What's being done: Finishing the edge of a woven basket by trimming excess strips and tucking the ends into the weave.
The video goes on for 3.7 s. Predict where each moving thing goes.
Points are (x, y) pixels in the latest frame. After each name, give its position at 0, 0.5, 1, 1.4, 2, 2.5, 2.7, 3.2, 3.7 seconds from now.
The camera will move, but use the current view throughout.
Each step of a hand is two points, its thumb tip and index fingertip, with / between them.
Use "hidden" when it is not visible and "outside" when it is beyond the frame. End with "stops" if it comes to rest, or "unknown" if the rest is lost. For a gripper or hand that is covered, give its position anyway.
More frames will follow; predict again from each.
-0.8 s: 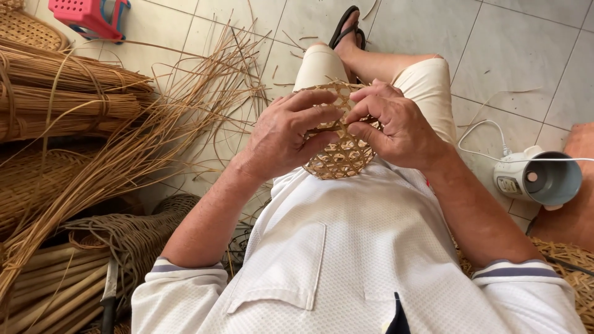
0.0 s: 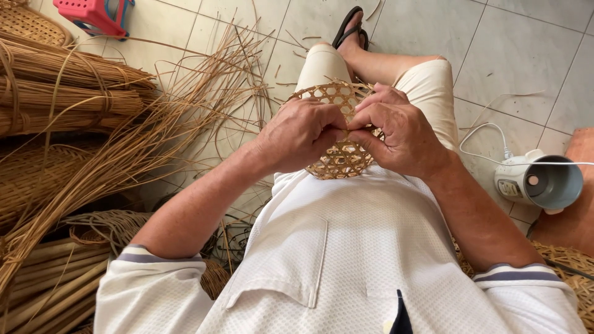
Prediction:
left hand: (341, 131)/(343, 135) (346, 131)/(340, 137) (326, 125)/(328, 114) (338, 129)/(345, 114) (332, 136)/(334, 123) (329, 136)/(326, 140) (332, 135)/(327, 137) (327, 133)/(333, 99) (337, 128)/(337, 110)
right hand: (347, 133)/(351, 128) (346, 136)/(350, 128) (368, 128)/(365, 111) (350, 129)/(348, 120) (339, 127)/(340, 123) (337, 135)/(339, 130) (340, 131)/(342, 126) (359, 116)/(355, 99) (344, 124)/(350, 113)

